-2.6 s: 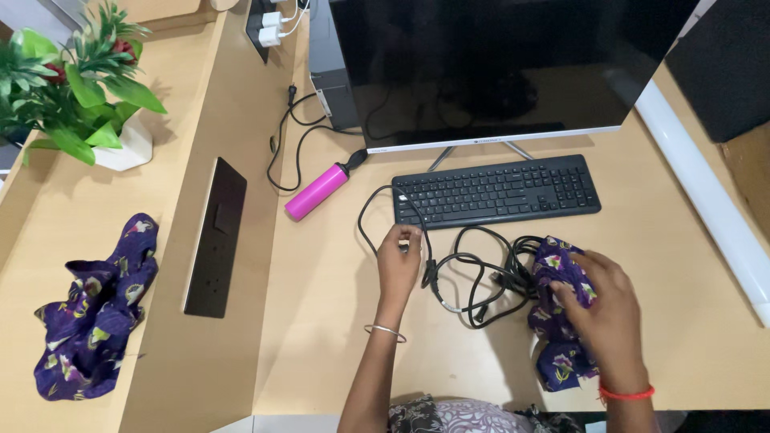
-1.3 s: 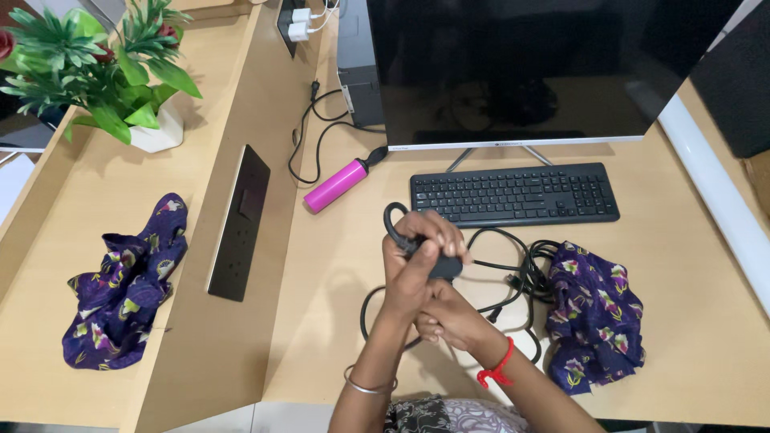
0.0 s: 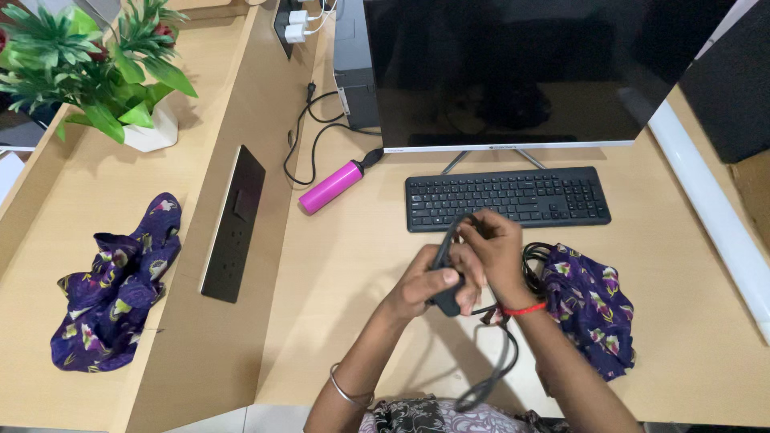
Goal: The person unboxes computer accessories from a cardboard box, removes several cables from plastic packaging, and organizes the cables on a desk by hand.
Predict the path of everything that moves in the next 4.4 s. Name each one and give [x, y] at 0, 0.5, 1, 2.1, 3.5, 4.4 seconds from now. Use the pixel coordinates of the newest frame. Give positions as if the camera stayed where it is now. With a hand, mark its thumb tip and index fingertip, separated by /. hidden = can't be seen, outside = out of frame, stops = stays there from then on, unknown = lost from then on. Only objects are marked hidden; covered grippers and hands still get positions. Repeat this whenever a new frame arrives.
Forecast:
thick black power cable: [463, 295] [428, 251] [440, 267] [416, 203] [466, 309] [433, 223]
left hand: [458, 277]/[480, 285] [469, 216]/[459, 171] [439, 262]/[434, 256] [430, 160]/[437, 187] [464, 332]/[482, 353] [405, 189]/[424, 180]
right hand: [456, 230]/[461, 231] [441, 290]/[427, 290] [478, 266]/[480, 258] [453, 294]/[460, 287] [483, 287]/[472, 284] [449, 272]/[427, 292]

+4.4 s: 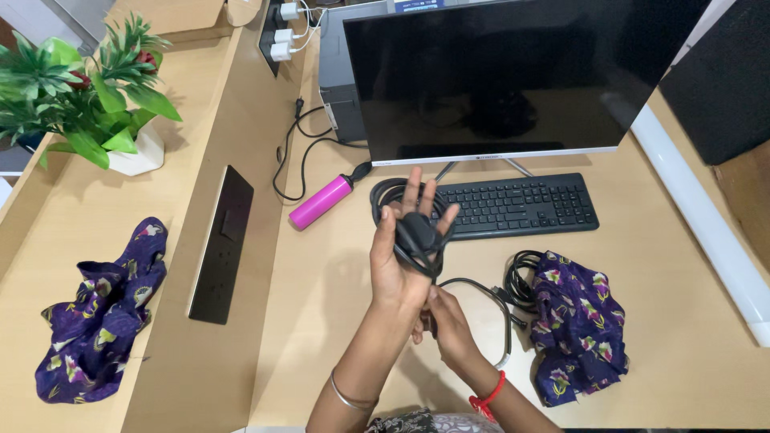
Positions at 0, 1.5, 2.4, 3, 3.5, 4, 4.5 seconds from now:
thick black power cable: [417, 238] [431, 255] [290, 197] [322, 196] [354, 201] [429, 223] [515, 302]
left hand: [386, 207]/[405, 197] [416, 243]/[419, 250] [273, 217]/[272, 209] [303, 193]/[310, 194] [366, 188]/[359, 196] [444, 224]/[430, 224] [499, 289]/[502, 303]
right hand: [437, 285]/[416, 306] [431, 210]/[441, 199] [382, 292]/[382, 301] [449, 270]/[469, 275] [459, 339]/[478, 340] [503, 360]/[525, 352] [540, 227]/[546, 231]

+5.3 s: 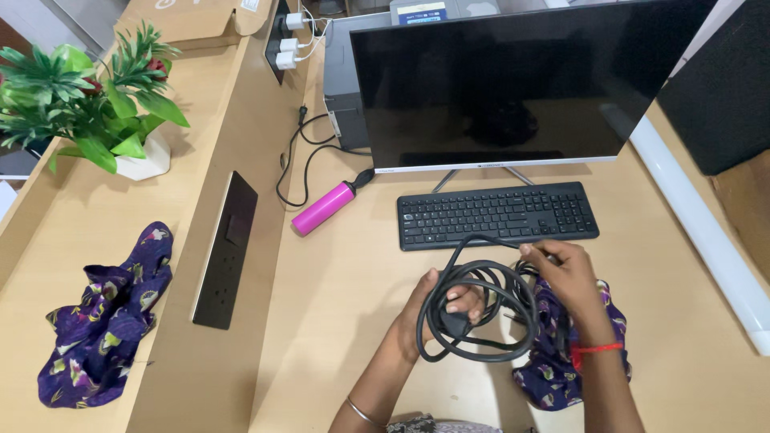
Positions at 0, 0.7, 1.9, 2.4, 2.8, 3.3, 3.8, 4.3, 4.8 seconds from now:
thick black power cable: [479, 307] [448, 234] [497, 277] [467, 269] [466, 287] [485, 299] [478, 305] [492, 302] [553, 326]
left hand: [430, 264]/[445, 298] [472, 254]/[455, 246] [489, 289]/[493, 297] [483, 262]/[479, 242] [486, 269]/[490, 257] [486, 278]/[496, 266] [482, 282]/[495, 293] [475, 277]/[495, 282] [578, 315]/[576, 303]
right hand: [524, 251]/[526, 260] [463, 326]/[456, 301] [520, 308]/[522, 287] [485, 302]/[497, 275] [499, 297]/[498, 288] [509, 306]/[502, 295] [501, 302]/[497, 300] [480, 332]/[508, 293] [554, 336]/[575, 312]

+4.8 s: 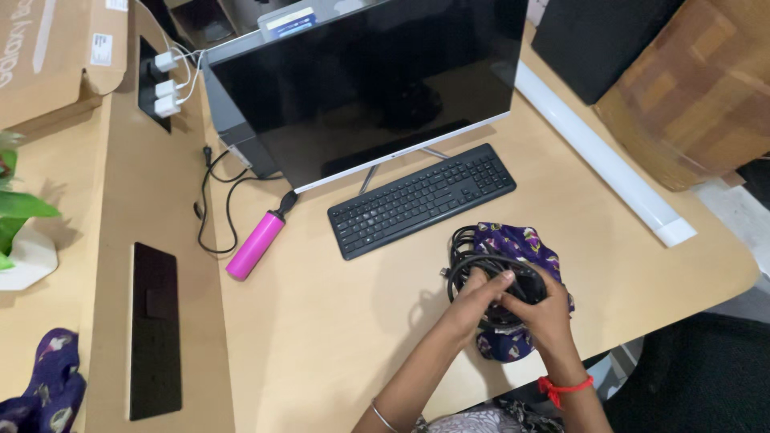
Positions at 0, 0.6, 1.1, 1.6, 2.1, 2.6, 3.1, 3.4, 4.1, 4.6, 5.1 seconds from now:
thick black power cable: [496, 286] outside outside hidden hidden hidden hidden hidden hidden hidden hidden
purple floral cloth: [520, 259] [520, 259] [520, 259] [520, 259] [517, 303] [534, 310] [515, 328] [474, 291] [457, 293] [437, 297] [443, 308]
thin black HDMI cable: [463, 244] [463, 244] [463, 244] [463, 244] [463, 244] [475, 249] [437, 276] [430, 252] [376, 282] [413, 271] [411, 259]
left hand: [510, 271]/[509, 258] [700, 224]/[709, 157] [762, 142]/outside [588, 162]/[580, 126] [453, 287]/[447, 264] [463, 280]/[454, 267] [403, 238]/[408, 239] [433, 253]/[431, 253] [338, 276]/[338, 276] [420, 292]/[408, 276] [416, 306]/[412, 268]
right hand: [499, 295]/[511, 267] outside outside outside [555, 283]/[546, 280] [564, 286]/[571, 282] [530, 295]/[530, 279] [447, 279]/[451, 252] [412, 276]/[414, 257] [433, 257]/[427, 256] [448, 259]/[443, 253]

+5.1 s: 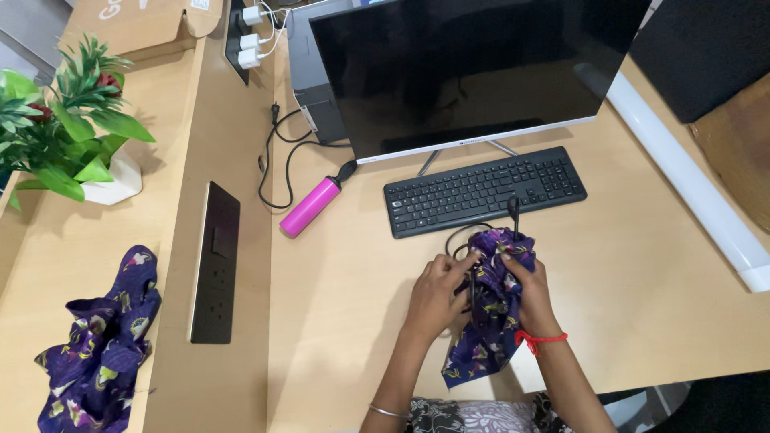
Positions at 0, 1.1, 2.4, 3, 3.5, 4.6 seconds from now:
purple floral cloth: [491, 301] [634, 252] [513, 258] [540, 264] [515, 265] [542, 256]
thin black HDMI cable: [467, 247] [426, 278] [430, 226] [452, 240] [425, 231] [418, 278]
left hand: [466, 293]/[469, 255] [322, 285]/[325, 301] [463, 265]/[479, 290] [432, 306]/[427, 306] [471, 273]/[472, 256] [458, 311]/[452, 278]
right hand: [506, 253]/[500, 247] [694, 234]/[674, 212] [530, 235]/[528, 227] [550, 238]/[549, 234] [538, 245]/[537, 239] [576, 241]/[575, 225]

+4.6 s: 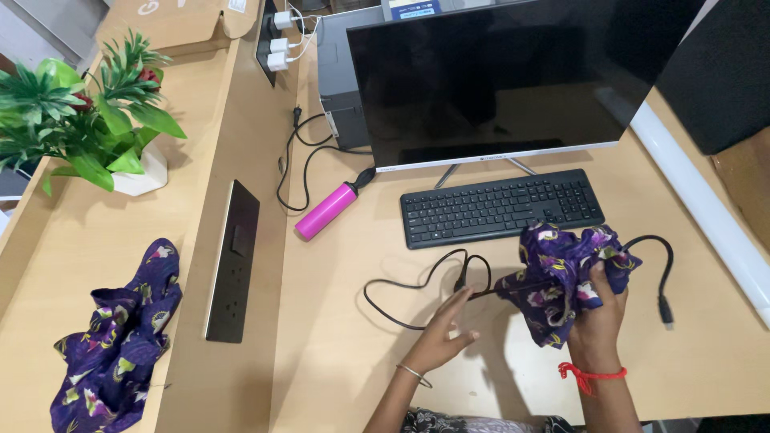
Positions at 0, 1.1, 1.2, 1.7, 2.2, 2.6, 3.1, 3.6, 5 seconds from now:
purple floral cloth: [563, 274] [545, 316] [557, 312] [583, 312] [541, 290] [542, 287] [487, 293] [494, 302] [539, 302]
thin black HDMI cable: [433, 286] [461, 285] [461, 283] [452, 307] [498, 345] [480, 314] [454, 322] [412, 251] [358, 297]
left hand: [472, 323]/[467, 289] [338, 237]/[348, 255] [330, 238]/[341, 256] [358, 242]/[372, 251] [517, 314]/[486, 303] [511, 310]/[493, 318] [434, 295]/[435, 319] [426, 263]/[425, 275] [365, 272]/[374, 294]
right hand: [598, 262]/[597, 246] [537, 310]/[529, 300] [550, 306]/[545, 295] [588, 299]/[585, 278] [527, 311]/[513, 285] [535, 307]/[527, 278] [521, 298]/[516, 278] [508, 283]/[505, 271] [554, 300]/[548, 278]

